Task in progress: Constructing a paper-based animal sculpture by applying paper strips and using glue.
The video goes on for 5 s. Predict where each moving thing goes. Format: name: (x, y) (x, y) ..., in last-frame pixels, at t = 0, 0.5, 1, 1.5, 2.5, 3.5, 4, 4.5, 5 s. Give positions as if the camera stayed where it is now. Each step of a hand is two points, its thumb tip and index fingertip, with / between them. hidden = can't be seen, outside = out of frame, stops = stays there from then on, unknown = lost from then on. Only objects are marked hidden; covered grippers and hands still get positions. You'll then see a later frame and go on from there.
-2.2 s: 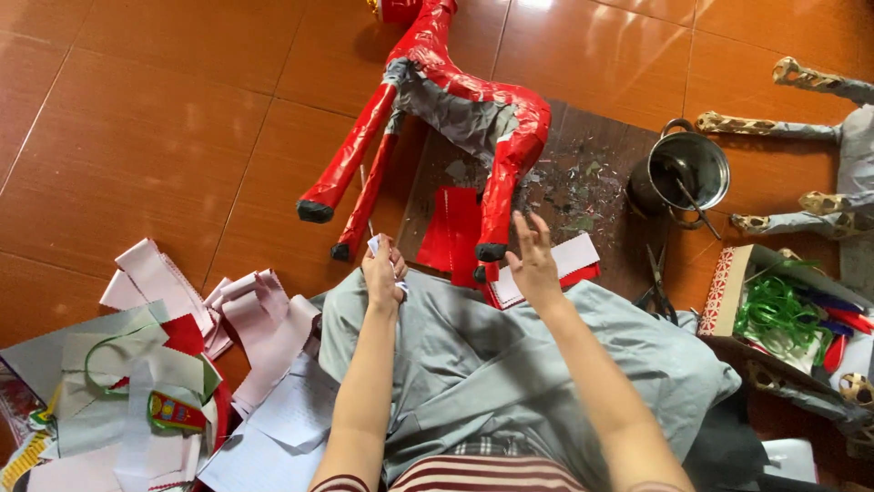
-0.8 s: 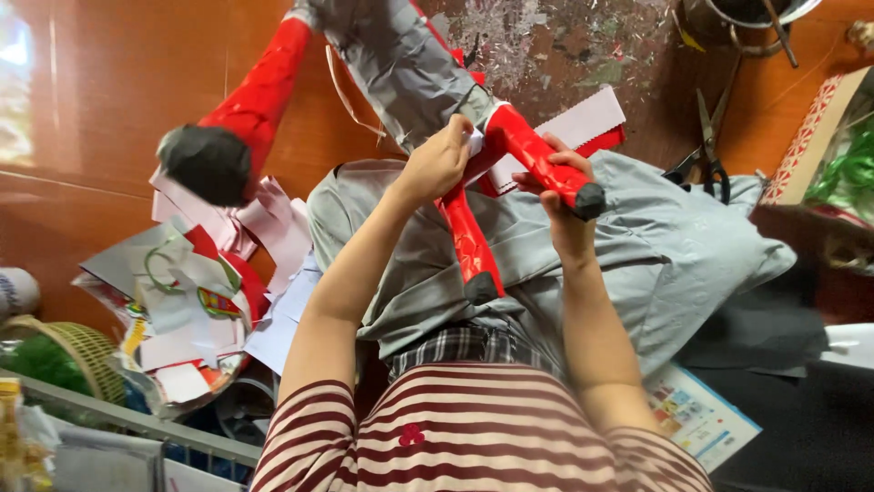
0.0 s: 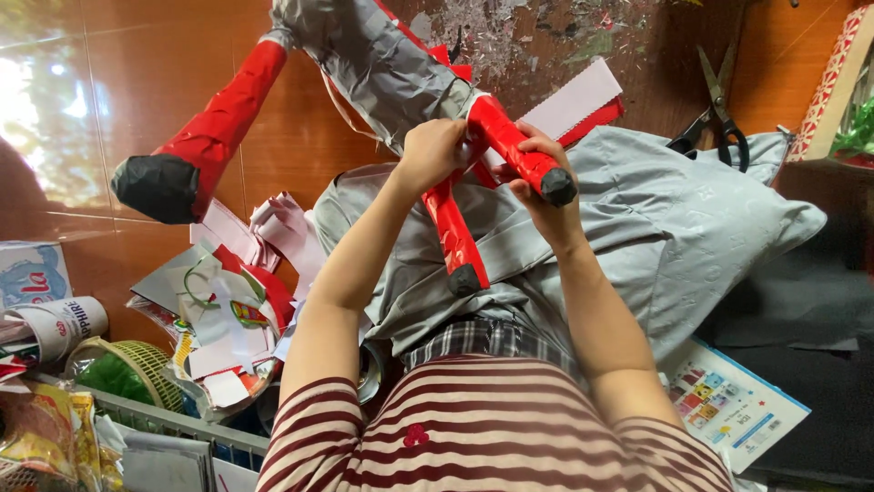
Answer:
red paper horse sculpture: (389, 71) (386, 69) (389, 73) (385, 75) (384, 76) (386, 85) (377, 74) (362, 68) (383, 63)
left hand: (463, 159)/(464, 141) (464, 142)/(454, 132) (448, 127)/(444, 108) (465, 140)/(453, 113) (449, 118)/(445, 118) (453, 145)/(451, 145) (450, 120)/(455, 96) (451, 117)/(458, 60) (291, 67)/(259, 45)
right hand: (517, 185)/(525, 144) (516, 185)/(522, 144) (506, 184)/(517, 146) (505, 182)/(515, 143) (498, 183)/(510, 146) (493, 187)/(509, 149) (498, 189)/(513, 154) (503, 185)/(518, 150) (535, 163)/(555, 115)

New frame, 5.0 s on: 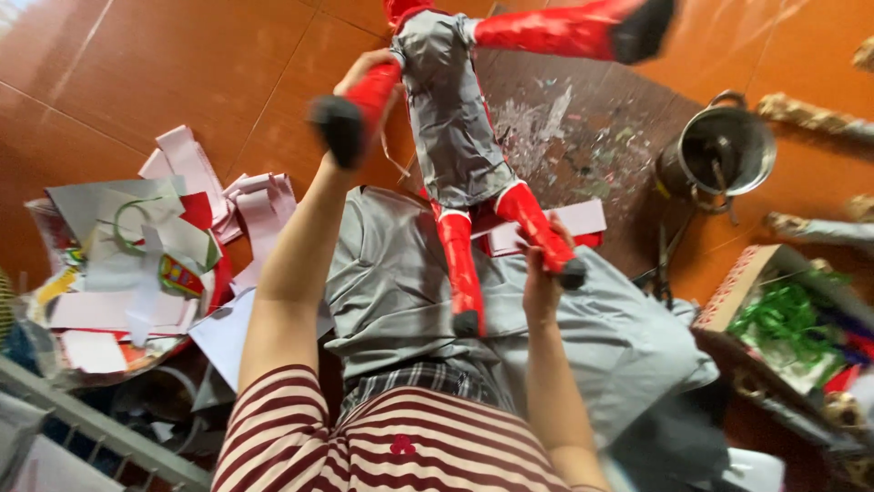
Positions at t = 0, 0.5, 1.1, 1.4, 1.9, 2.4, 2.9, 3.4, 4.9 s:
red paper horse sculpture: (451, 123) (483, 165) (467, 176) (470, 185) (480, 186) (483, 190) (488, 189) (490, 188) (435, 59)
left hand: (394, 88)/(380, 59) (420, 230)/(423, 201) (303, 107)/(291, 82) (301, 111)/(295, 86) (305, 99)/(305, 100) (312, 102)/(304, 84) (315, 100)/(312, 96) (318, 106)/(301, 97) (360, 137)/(340, 113)
right hand: (538, 248)/(560, 221) (674, 228)/(676, 196) (677, 243)/(675, 212) (678, 241)/(677, 213) (684, 244)/(683, 217) (690, 248)/(687, 224) (694, 248)/(693, 223) (693, 245)/(693, 220) (523, 138)/(539, 99)

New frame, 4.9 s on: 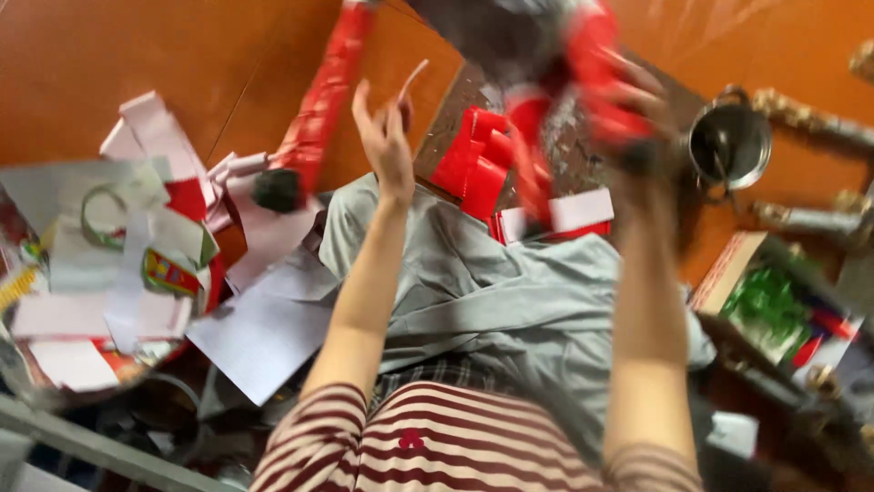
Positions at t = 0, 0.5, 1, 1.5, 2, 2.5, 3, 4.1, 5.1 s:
red paper horse sculpture: (498, 34) outside stops
glue brush: (724, 171) (724, 171) (724, 171) (724, 171) (724, 171) (724, 171) (724, 171) (676, 193) (661, 180)
red paper strip with white back: hidden hidden (503, 156) (512, 159) (514, 188) (499, 188) (524, 183) (491, 175) (481, 174)
left hand: (403, 112)/(383, 86) (437, 156)/(440, 147) (453, 165)/(456, 166) (467, 178)/(470, 176) (495, 185)/(500, 174) (486, 210)/(484, 218) (488, 202)/(491, 203) (481, 192)/(486, 182) (471, 187)/(475, 178)
right hand: (583, 119)/(603, 81) (501, 156)/(520, 129) (490, 182)/(500, 186) (502, 181)/(506, 179) (492, 202)/(498, 186) (502, 186)/(493, 182) (573, 172)/(566, 163) (667, 228)/(671, 222) (628, 228)/(622, 220)

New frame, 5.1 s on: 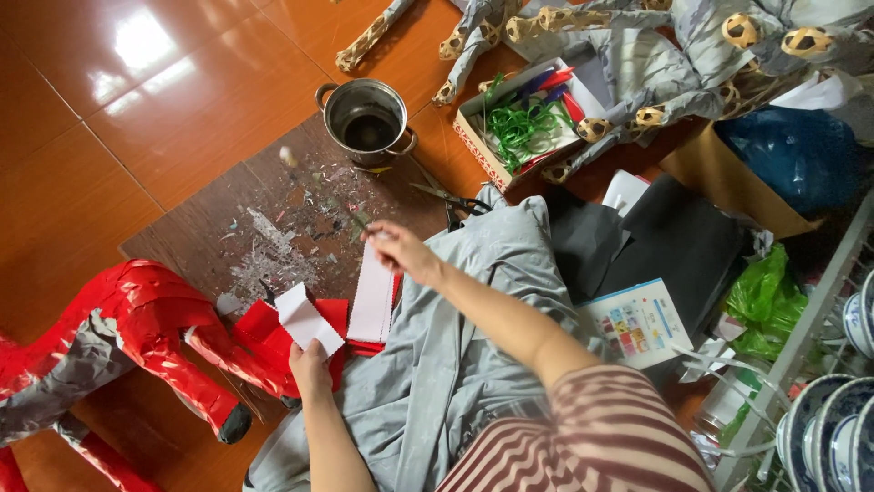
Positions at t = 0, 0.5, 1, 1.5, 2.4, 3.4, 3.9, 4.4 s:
glue brush: (335, 200) (351, 276) stops
right hand: (371, 240)/(363, 241) (383, 287)/(372, 290) (377, 286)/(373, 296) stops

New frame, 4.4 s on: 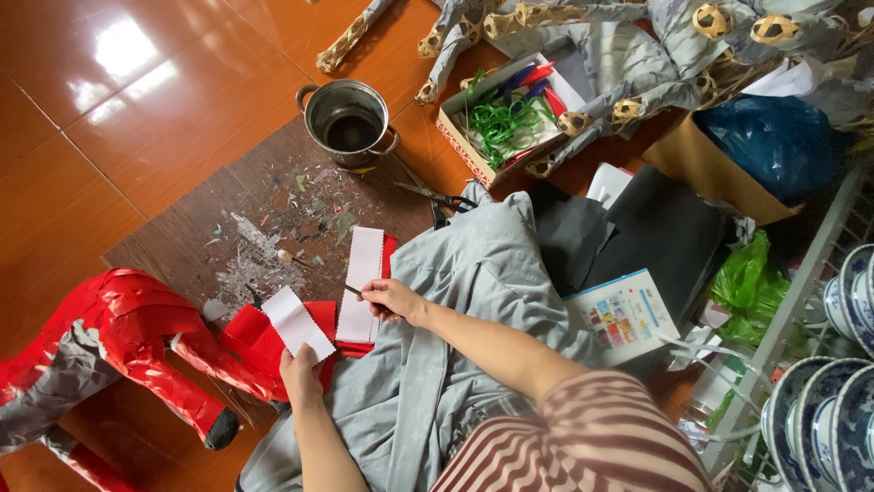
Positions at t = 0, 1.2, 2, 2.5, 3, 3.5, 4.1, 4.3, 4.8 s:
glue brush: (335, 282) (337, 296) (249, 343) (292, 378) (288, 345) (324, 307) (323, 314) (332, 302) (371, 363)
red paper strip with white back: (298, 325) (308, 324) (335, 316) (334, 308) (331, 318) (319, 312) (309, 322) stops
left hand: (305, 343)/(302, 336) (319, 340)/(317, 330) (350, 335)/(352, 330) (343, 329)/(344, 331) (338, 336)/(343, 332) (327, 329)/(329, 320) (319, 342)/(322, 334) stops
right hand: (363, 292)/(360, 302) (371, 300)/(368, 301) (356, 311)/(338, 310) (399, 356)/(385, 350) (398, 329)/(373, 318) (359, 315)/(348, 307) (354, 318)/(336, 311) (372, 314)/(350, 302) (413, 360)/(386, 355)

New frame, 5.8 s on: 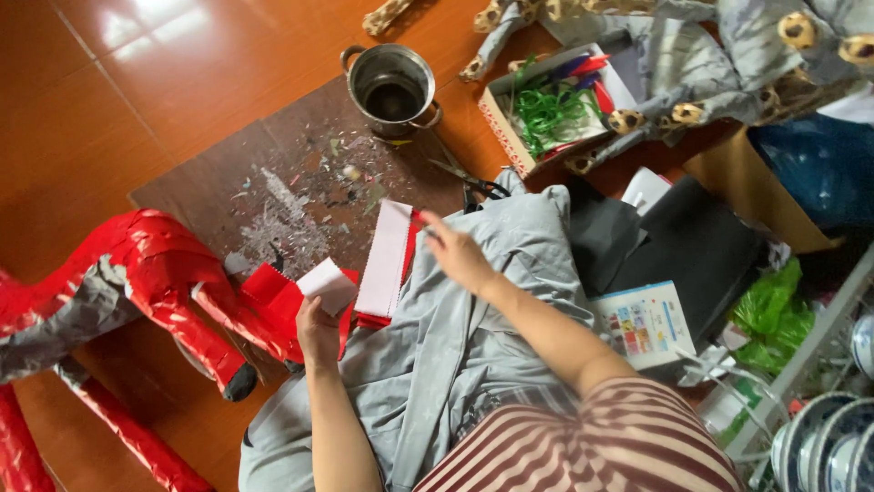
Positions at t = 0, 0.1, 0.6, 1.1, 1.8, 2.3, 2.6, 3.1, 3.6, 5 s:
red paper horse sculpture: (82, 294) (82, 294) (82, 294) (82, 294) (82, 294) (78, 310) (69, 290) (39, 219) outside outside
glue brush: (396, 205) (410, 182) (387, 119) stops
red paper strip with white back: (326, 287) (328, 287) (332, 295) (340, 286) (360, 296) (359, 308) (356, 309) (341, 348) (342, 403) (91, 186)
left hand: (317, 299)/(324, 280) (318, 300)/(327, 284) (323, 305)/(332, 287) (327, 299)/(334, 289) (218, 308)/(164, 307) (191, 354)/(109, 350) unknown
right hand: (424, 239)/(417, 217) (434, 216)/(429, 195) (399, 212)/(377, 190) (382, 315)/(355, 311) (376, 311)/(371, 305) (376, 316)/(369, 310) (377, 321)/(369, 314) (371, 358)/(356, 355) (353, 380)/(346, 380) (147, 186)/(163, 181)

